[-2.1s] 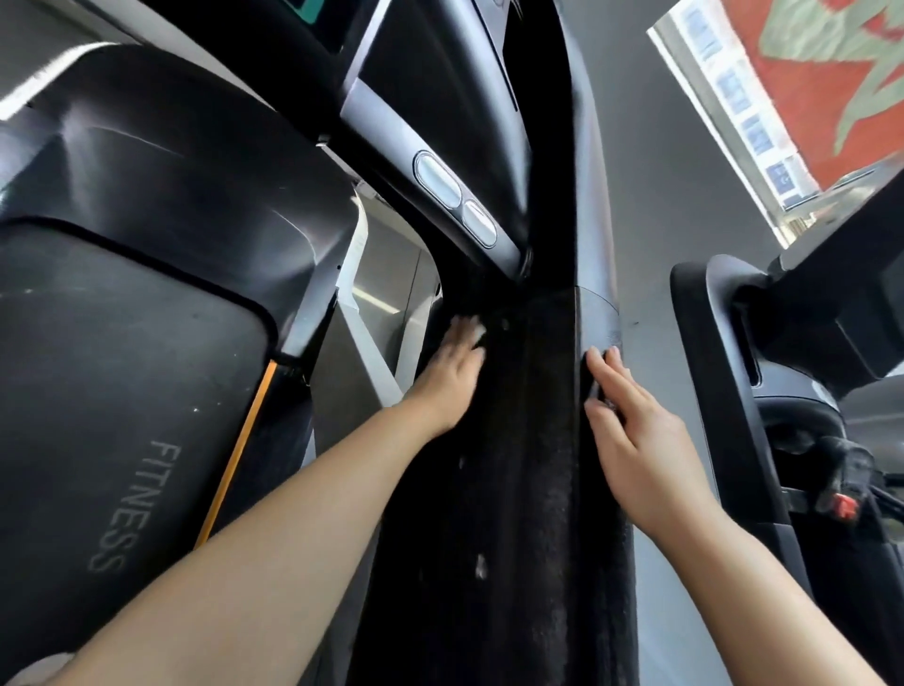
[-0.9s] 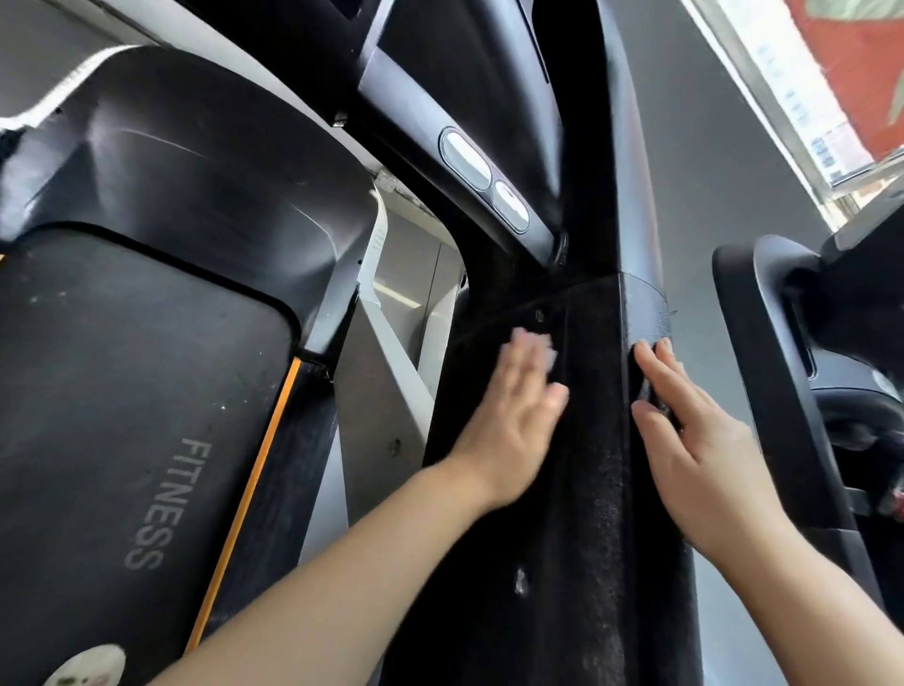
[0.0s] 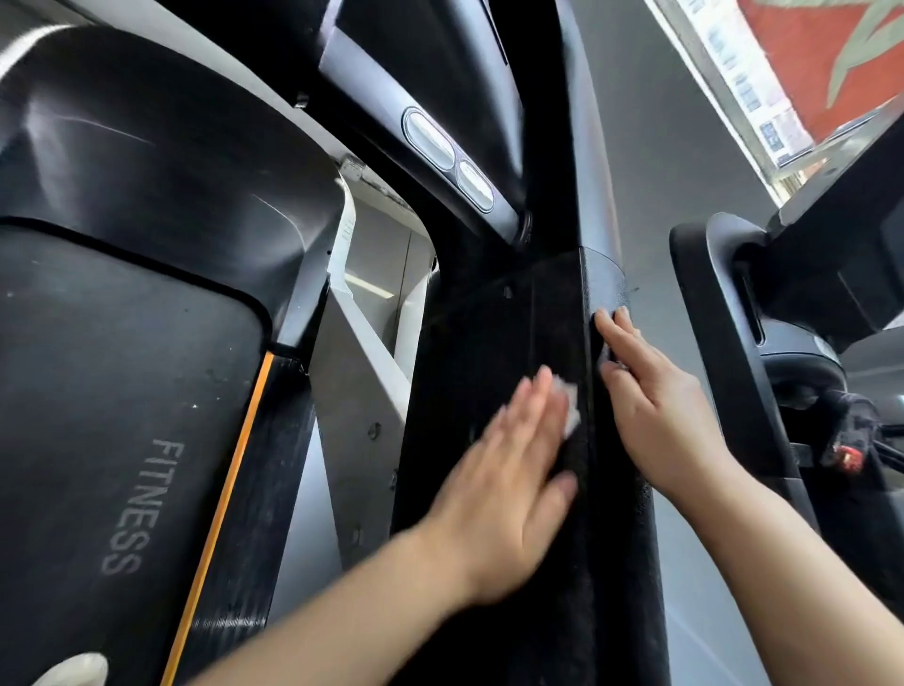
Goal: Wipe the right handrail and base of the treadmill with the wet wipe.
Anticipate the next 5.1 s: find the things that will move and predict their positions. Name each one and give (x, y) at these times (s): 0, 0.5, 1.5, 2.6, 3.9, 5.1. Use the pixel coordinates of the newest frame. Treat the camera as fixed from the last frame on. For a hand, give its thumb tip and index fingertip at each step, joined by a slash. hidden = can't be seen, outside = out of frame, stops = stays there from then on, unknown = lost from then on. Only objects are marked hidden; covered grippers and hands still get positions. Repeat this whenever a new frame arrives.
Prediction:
white wet wipe: (568, 406) (579, 374) (550, 407) (459, 502) (456, 421) (380, 548)
left hand: (583, 474)/(560, 381) (579, 437)/(562, 350) (565, 438)/(529, 368) (473, 493)/(447, 443) (453, 434)/(446, 400) (401, 535)/(390, 533)
right hand: (608, 358)/(588, 303) (612, 357)/(592, 301) (605, 461)/(605, 393) (615, 464)/(601, 395) stops

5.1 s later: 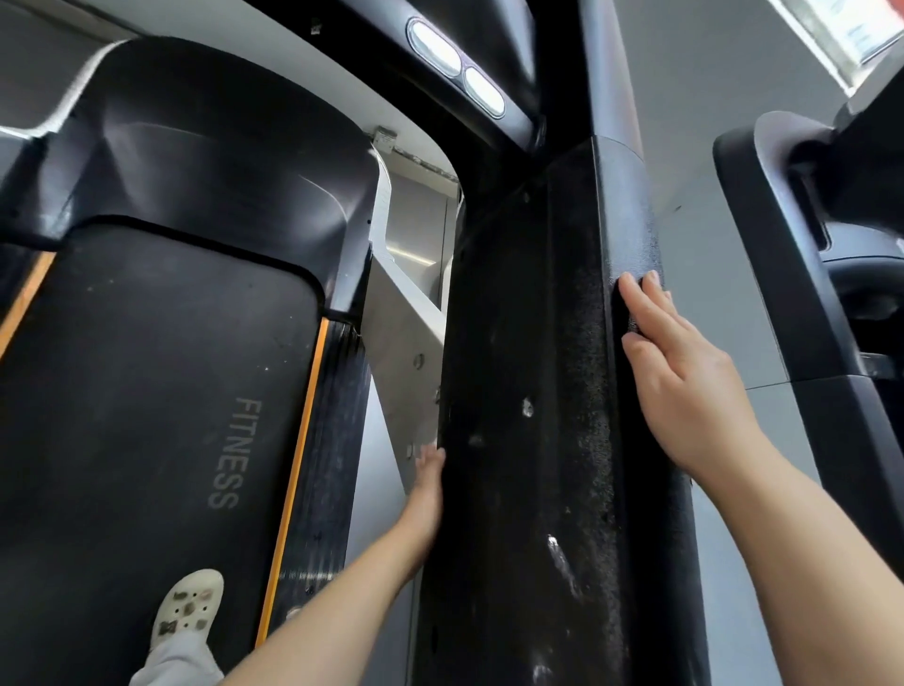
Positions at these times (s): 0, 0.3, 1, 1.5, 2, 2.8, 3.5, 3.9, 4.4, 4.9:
white wet wipe: (429, 450) (433, 443) (475, 426) (499, 443) (560, 442) (585, 381) (617, 418) (620, 244) (595, 660) outside
left hand: (446, 433)/(439, 442) (435, 439)/(437, 428) (451, 459)/(464, 405) (467, 500)/(481, 426) (565, 495)/(564, 417) (596, 455)/(577, 367) (619, 490)/(607, 395) (604, 284)/(601, 232) outside/(594, 623) outside
right hand: (636, 328)/(619, 262) (636, 330)/(619, 262) (633, 330)/(618, 263) (628, 328)/(619, 263) (651, 342)/(627, 286) (648, 426)/(644, 355) (660, 419)/(648, 355) (656, 418)/(643, 353) (664, 433)/(645, 374) (679, 549)/(655, 459)

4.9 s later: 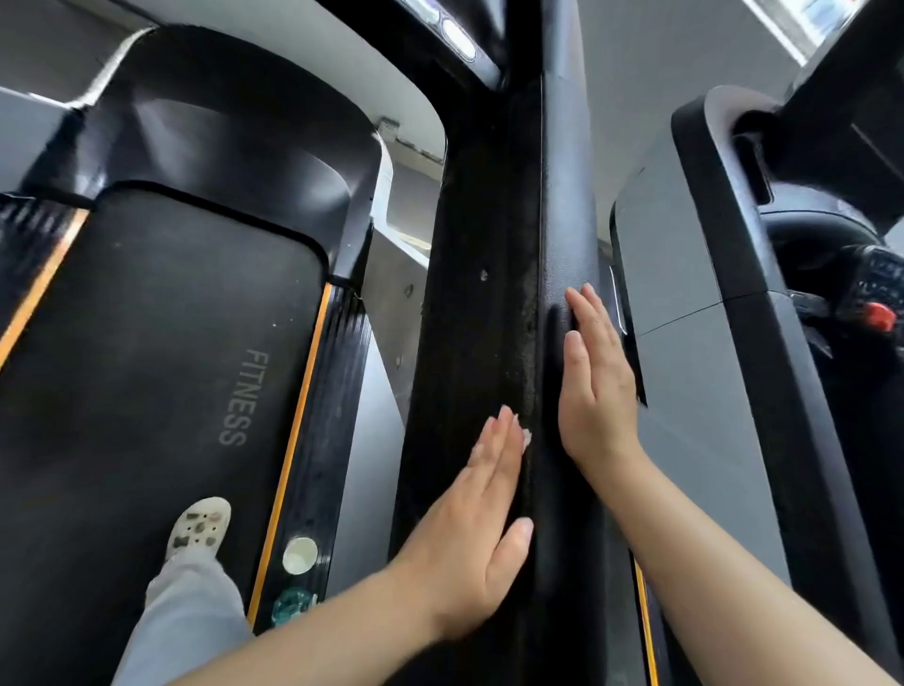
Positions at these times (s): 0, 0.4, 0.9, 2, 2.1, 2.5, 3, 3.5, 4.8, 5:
white wet wipe: (524, 437) (541, 297) (570, 278) (453, 319) (465, 363) (522, 510) (490, 491) (482, 460) (550, 348) (537, 269)
left hand: (535, 520)/(529, 422) (543, 350)/(530, 285) (564, 297)/(557, 248) (458, 339)/(449, 308) (469, 393)/(460, 346) (534, 573)/(515, 481) (498, 532)/(478, 464) (466, 449)/(458, 391) (526, 358)/(542, 356) (523, 273)/(518, 282)

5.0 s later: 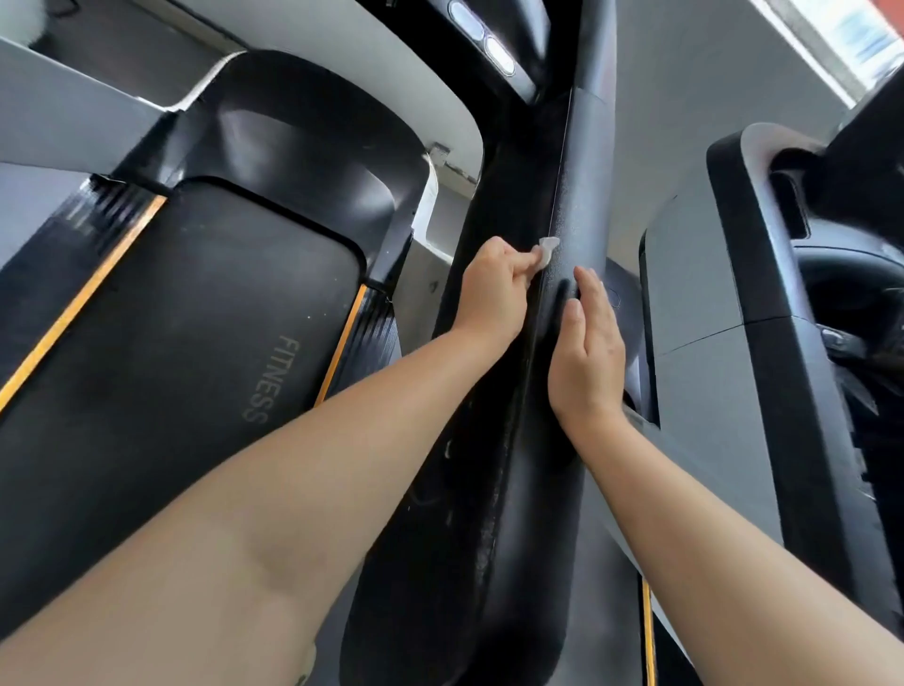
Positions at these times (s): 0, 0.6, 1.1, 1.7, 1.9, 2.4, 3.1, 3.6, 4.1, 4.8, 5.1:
white wet wipe: (545, 252) (483, 594) (465, 504) (414, 510) (406, 520) (380, 535) (392, 479) (402, 447) (406, 460) (431, 516) (462, 502)
left hand: (531, 253)/(527, 265) (472, 617)/(487, 573) (456, 516)/(456, 522) (407, 524)/(405, 539) (386, 543)/(411, 553) (372, 552)/(378, 556) (390, 494)/(399, 470) (396, 474)/(416, 445) (424, 494)/(425, 487) (399, 583)/(424, 504) (416, 585)/(450, 500)
right hand: (575, 301)/(581, 263) (566, 308)/(554, 268) (523, 414)/(511, 354) (530, 416)/(516, 353) (530, 416)/(516, 353) (527, 420)/(514, 353) (483, 353)/(477, 292) (484, 346)/(478, 293) (484, 345)/(482, 296) (486, 337)/(487, 281) (488, 336)/(487, 280)

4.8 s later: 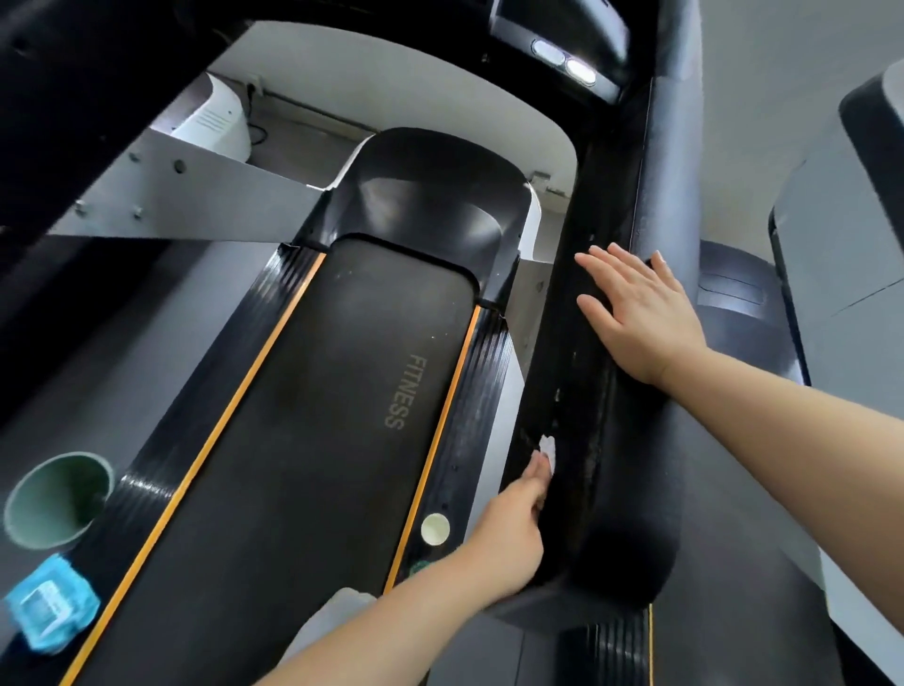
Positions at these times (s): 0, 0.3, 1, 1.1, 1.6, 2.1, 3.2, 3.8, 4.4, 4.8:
white wet wipe: (547, 453) (573, 436) (574, 450) (563, 461) (542, 499) (551, 519) (500, 566) (544, 618) (627, 413) (642, 364)
left hand: (522, 506)/(540, 444) (537, 503)/(562, 435) (526, 517)/(567, 442) (512, 531)/(550, 454) (519, 548)/(540, 481) (547, 560)/(550, 511) (504, 609)/(500, 571) (640, 618)/(541, 616) (623, 454)/(619, 387) (635, 400)/(641, 341)
right hand: (581, 289)/(579, 245) (583, 287)/(579, 244) (581, 287)/(577, 245) (581, 288)/(575, 247) (581, 289)/(575, 252) (586, 289)/(572, 255) (591, 289)/(567, 257) (594, 291)/(569, 256) (706, 396)/(659, 357) (674, 423)/(664, 357)

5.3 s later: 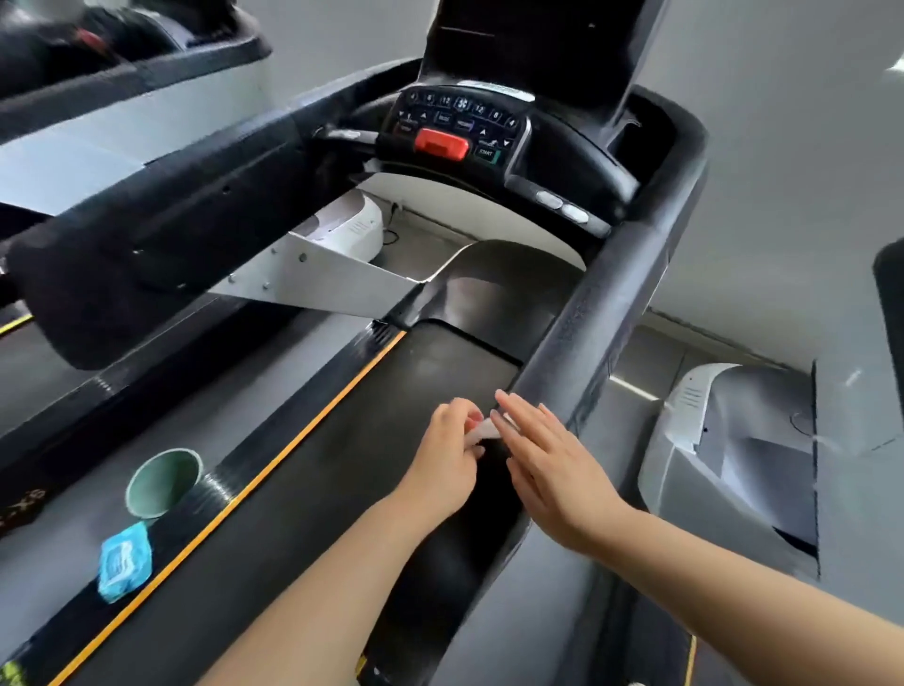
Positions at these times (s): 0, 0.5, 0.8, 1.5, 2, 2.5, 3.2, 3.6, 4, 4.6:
white wet wipe: (483, 431) (501, 417) (496, 434) (557, 333) (557, 318) (568, 330) (602, 265) (618, 228) (630, 223) (656, 200)
left hand: (473, 440)/(484, 421) (455, 486)/(460, 438) (470, 490)/(469, 432) (493, 417)/(500, 374) (541, 379)/(539, 333) (555, 393)/(540, 316) (562, 376)/(550, 334) (599, 316)/(582, 275) (619, 263)/(614, 236) (640, 262)/(624, 259)
right hand: (513, 453)/(494, 413) (510, 455)/(495, 429) (496, 485)/(486, 452) (561, 363)/(553, 335) (571, 347)/(552, 318) (590, 357)/(562, 332) (608, 286)/(589, 276) (628, 248)/(613, 230) (639, 242)/(626, 227) (659, 217)/(648, 206)

